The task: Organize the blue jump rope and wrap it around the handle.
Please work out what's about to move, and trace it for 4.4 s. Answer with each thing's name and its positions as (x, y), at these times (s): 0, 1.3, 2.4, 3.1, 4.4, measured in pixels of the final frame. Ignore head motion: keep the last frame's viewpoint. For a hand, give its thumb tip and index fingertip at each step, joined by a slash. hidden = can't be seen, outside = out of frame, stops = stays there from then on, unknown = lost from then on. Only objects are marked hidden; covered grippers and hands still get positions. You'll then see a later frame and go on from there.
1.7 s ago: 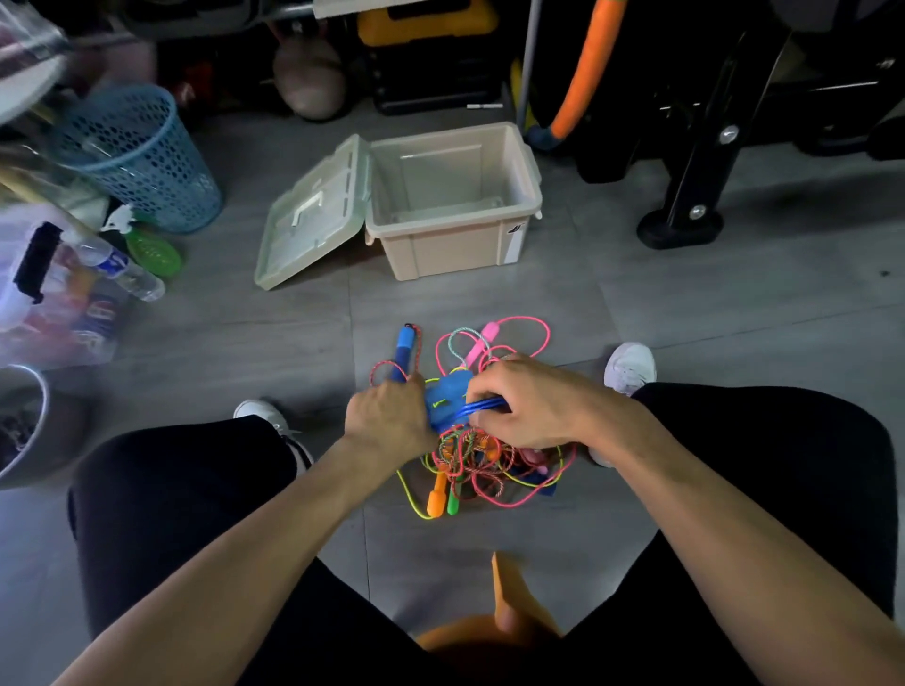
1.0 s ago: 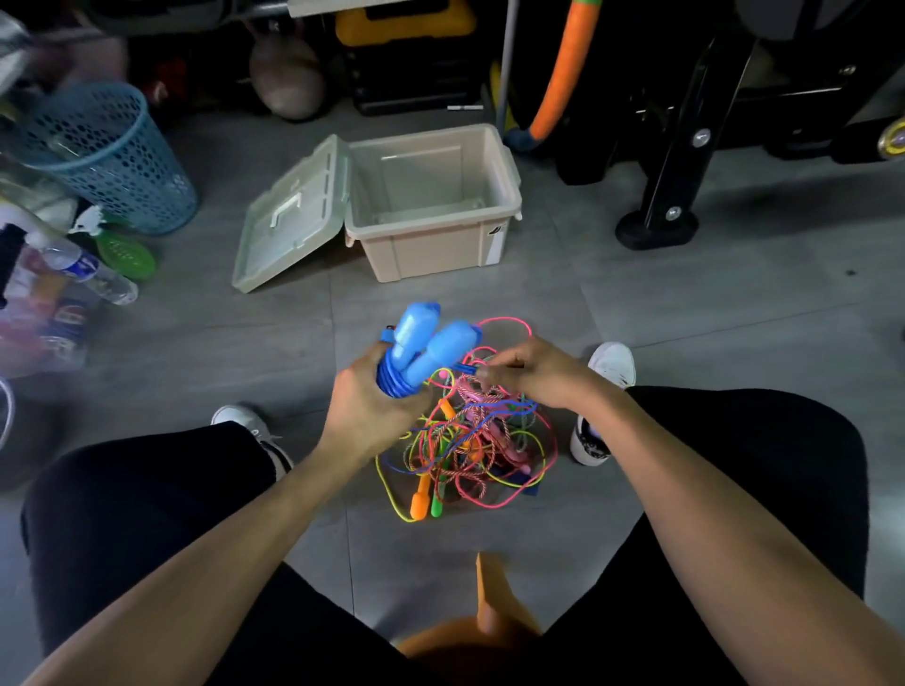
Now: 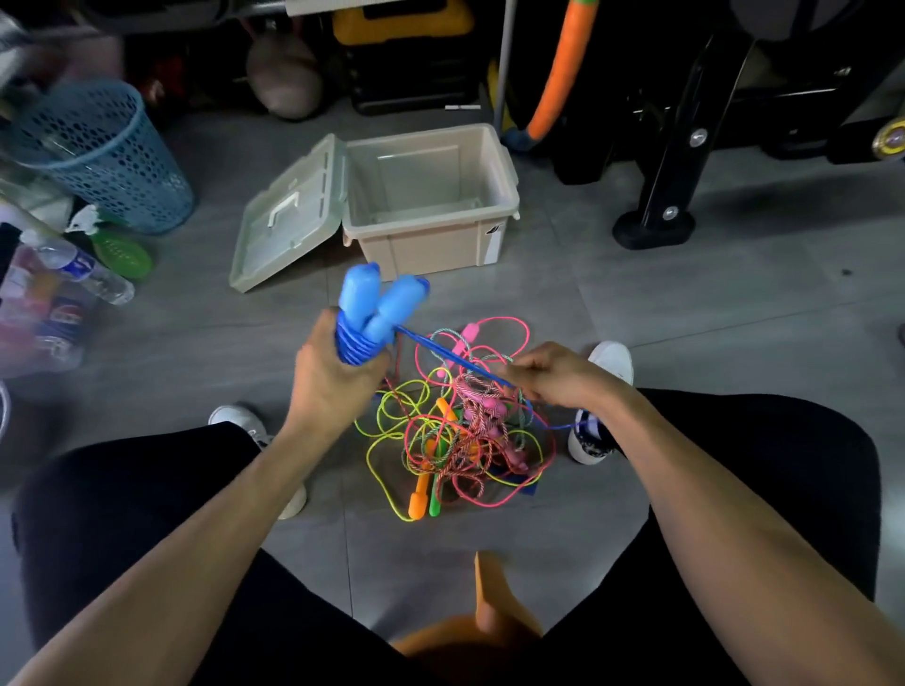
blue jump rope: (365, 332) (443, 424) (429, 432) (423, 368) (440, 348)
left hand: (384, 350)/(362, 338) (406, 428)/(422, 392) (409, 437)/(413, 409) (440, 418)/(435, 372) (438, 356)/(452, 345)
right hand: (492, 367)/(515, 402) (463, 402)/(480, 405) (431, 429)/(450, 429) (458, 371)/(459, 388) (474, 327)/(480, 323)

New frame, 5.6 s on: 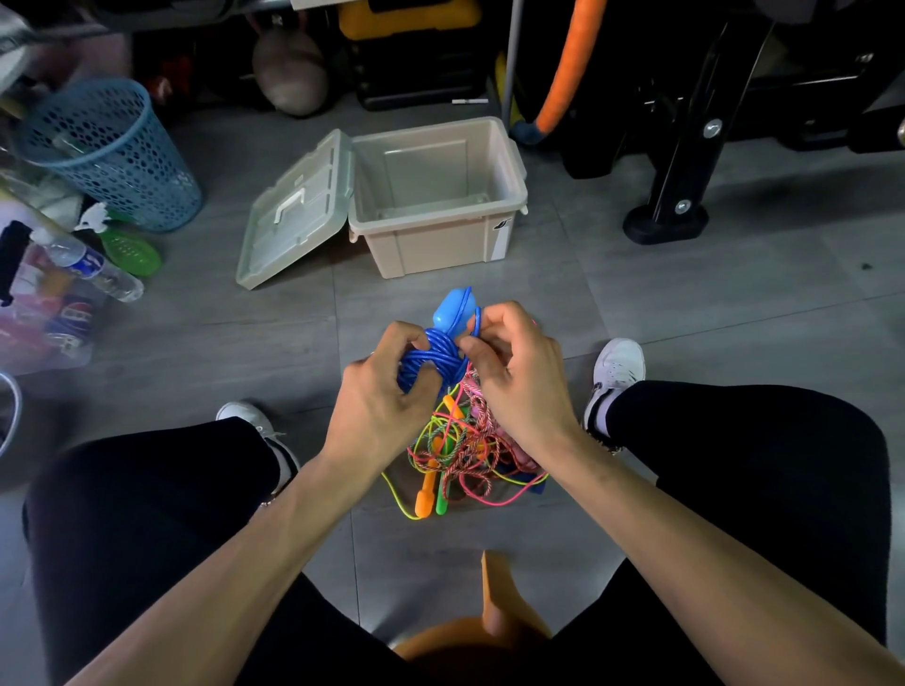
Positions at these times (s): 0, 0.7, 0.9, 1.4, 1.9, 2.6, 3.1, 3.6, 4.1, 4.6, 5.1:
blue jump rope: (436, 356) (445, 370) (446, 378) (450, 390) (444, 393) (424, 390) (427, 395) (434, 388) (427, 382) (437, 375) (438, 389)
left hand: (428, 369)/(427, 351) (437, 378)/(436, 361) (435, 376)/(427, 364) (417, 388)/(424, 365) (415, 381)/(424, 363) (403, 374)/(396, 369) (408, 378)/(405, 350) (408, 363)/(408, 360) (389, 345)/(397, 341) (423, 360)/(424, 342) (411, 371)/(410, 368)
right hand: (463, 337)/(474, 328) (468, 339)/(483, 335) (463, 341)/(477, 335) (452, 348)/(470, 341) (447, 352)/(467, 339) (444, 376)/(428, 352) (442, 378)/(436, 370) (451, 375)/(440, 358) (445, 345)/(437, 335) (455, 331)/(449, 326) (453, 354)/(435, 352)

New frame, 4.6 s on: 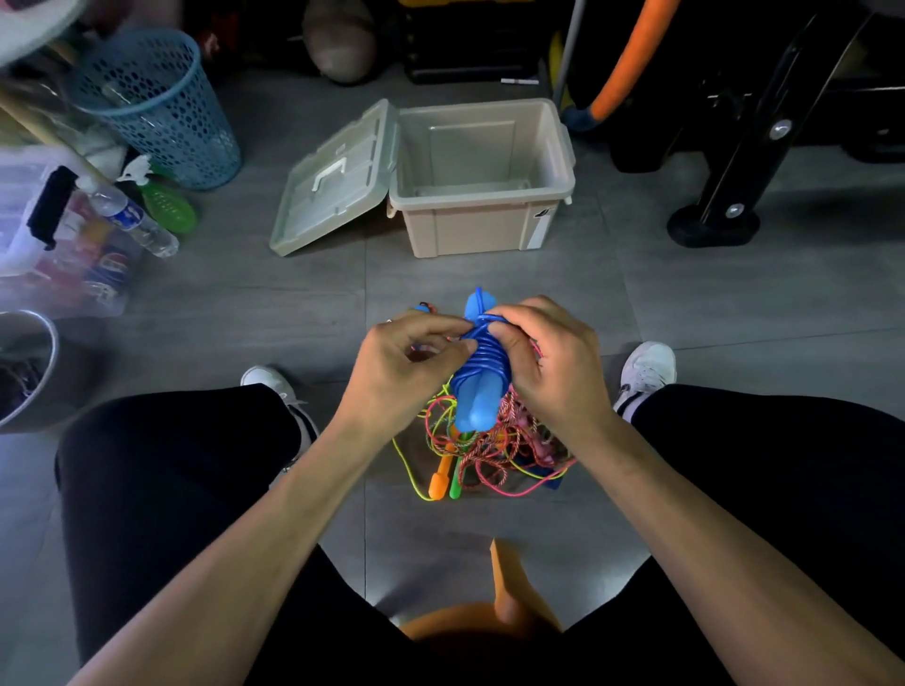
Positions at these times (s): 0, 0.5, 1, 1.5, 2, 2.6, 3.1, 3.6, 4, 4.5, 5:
blue jump rope: (481, 361) (478, 376) (476, 376) (476, 376) (471, 371) (460, 353) (442, 359) (421, 366) (426, 369) (425, 355) (389, 346)
left hand: (468, 343)/(472, 326) (453, 354)/(452, 350) (453, 350)/(463, 318) (453, 347)/(469, 344) (459, 337)/(457, 323) (446, 354)/(434, 343) (445, 307)/(438, 315) (414, 327)/(392, 335) (422, 330)/(410, 340) (429, 340)/(398, 303) (397, 353)/(386, 341)
right hand: (503, 318)/(497, 312) (496, 341)/(478, 337) (498, 355)/(481, 351) (493, 341)/(480, 333) (490, 339)/(483, 323) (456, 360)/(476, 346) (478, 342)/(475, 348) (446, 372)/(471, 389) (470, 371)/(487, 395) (462, 381)/(465, 356) (414, 385)/(418, 376)

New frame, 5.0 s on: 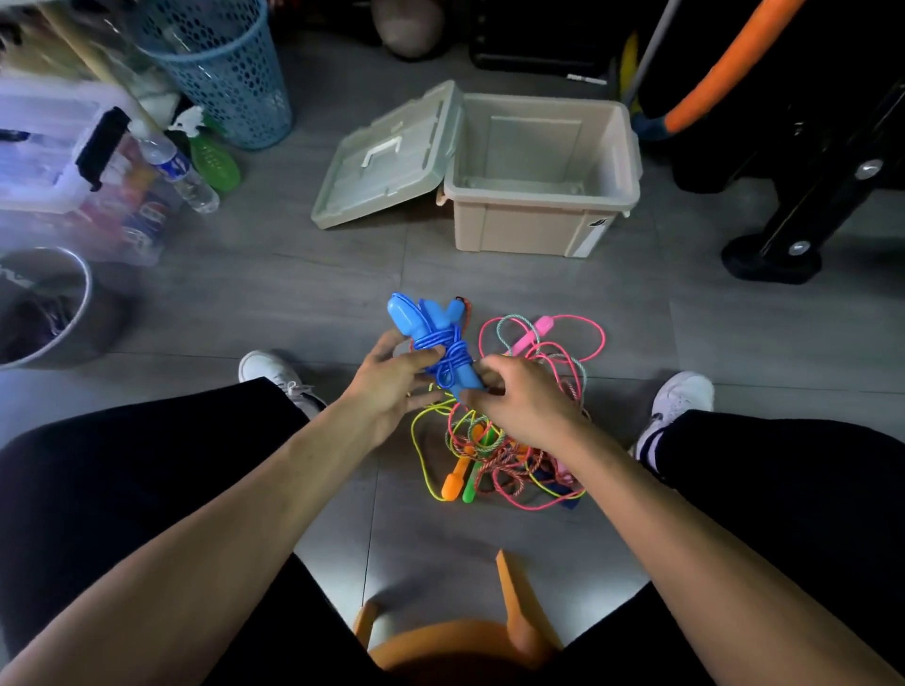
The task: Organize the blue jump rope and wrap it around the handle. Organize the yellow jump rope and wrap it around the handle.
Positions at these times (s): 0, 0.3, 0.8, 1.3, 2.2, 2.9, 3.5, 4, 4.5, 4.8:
blue jump rope: (441, 348) (380, 337) (357, 308) (372, 322) stops
yellow jump rope with orange handles: (454, 447) (454, 447) (454, 447) (454, 447) (447, 426) (475, 399) (453, 359) (454, 285) (500, 328) (471, 293)
left hand: (443, 355)/(432, 339) (389, 343)/(383, 342) (360, 331)/(357, 332) (413, 388)/(419, 384) (440, 473)/(441, 457) (447, 407)/(446, 402) (448, 374)/(483, 343) (406, 239)/(403, 261) (512, 349)/(543, 331) (432, 281)/(443, 273)
right hand: (458, 391)/(461, 382) (452, 350)/(455, 351) (422, 337)/(422, 339) (500, 403)/(499, 405) (516, 466)/(515, 464) (512, 444)/(530, 447) (532, 387)/(528, 352) (547, 389)/(558, 419) (560, 349)/(561, 382) (564, 366)/(588, 397)

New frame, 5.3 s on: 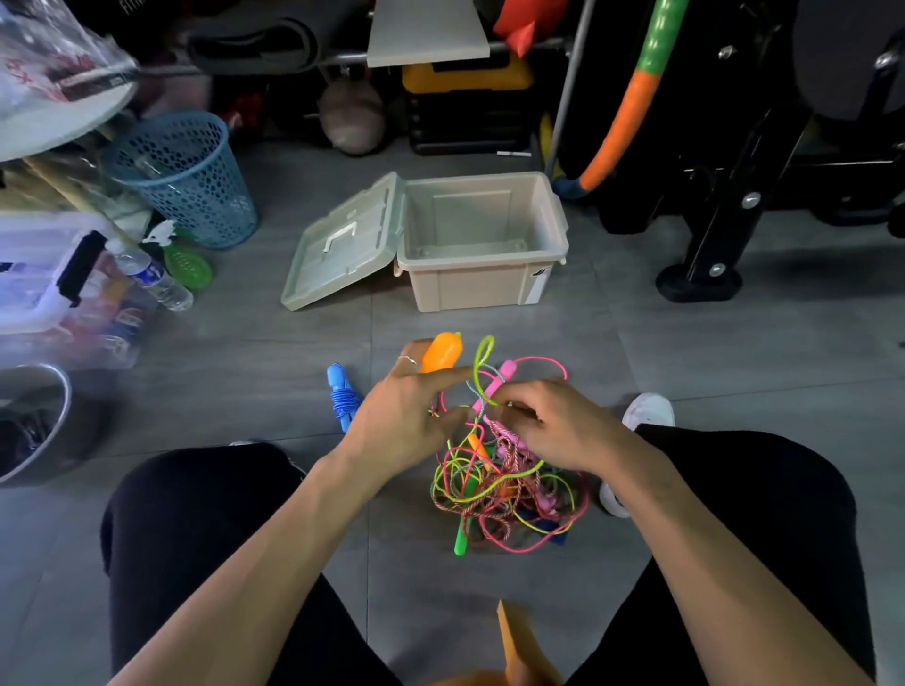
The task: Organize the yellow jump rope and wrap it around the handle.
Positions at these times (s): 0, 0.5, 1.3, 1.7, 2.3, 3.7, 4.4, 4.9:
yellow jump rope with orange handles: (464, 379) (465, 394) (444, 376) (428, 395) (428, 366) (431, 397) (470, 395) (442, 380)
left hand: (468, 412)/(478, 377) (467, 409)/(467, 406) (441, 382)/(447, 381) (404, 409)/(402, 397) (421, 350)/(422, 352) (386, 395)/(393, 382) (474, 418)/(490, 391) (438, 375)/(442, 356)
right hand: (489, 407)/(497, 424) (489, 409)/(493, 434) (480, 401)/(509, 429) (510, 376)/(518, 408) (492, 393)/(527, 424) (527, 401)/(543, 421) (492, 399)/(495, 419) (516, 379)/(535, 410)

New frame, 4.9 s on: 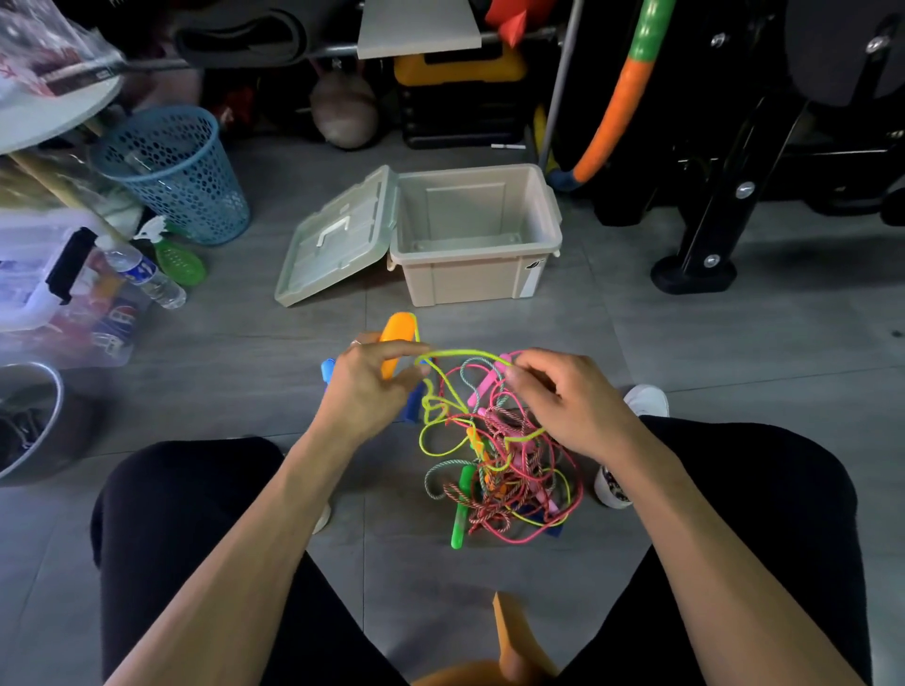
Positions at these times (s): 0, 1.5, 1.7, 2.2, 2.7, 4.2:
yellow jump rope with orange handles: (433, 371) (442, 392) (472, 394) (469, 391) (436, 389) (444, 390)
left hand: (428, 366)/(432, 347) (439, 400)/(444, 368) (476, 405)/(484, 399) (484, 412)/(490, 381) (417, 380)/(423, 373) (425, 396)/(430, 374)
right hand: (506, 369)/(525, 399) (527, 368)/(531, 391) (487, 393)/(502, 412) (499, 387)/(510, 411) (509, 391)/(520, 411) (512, 363)/(527, 391)

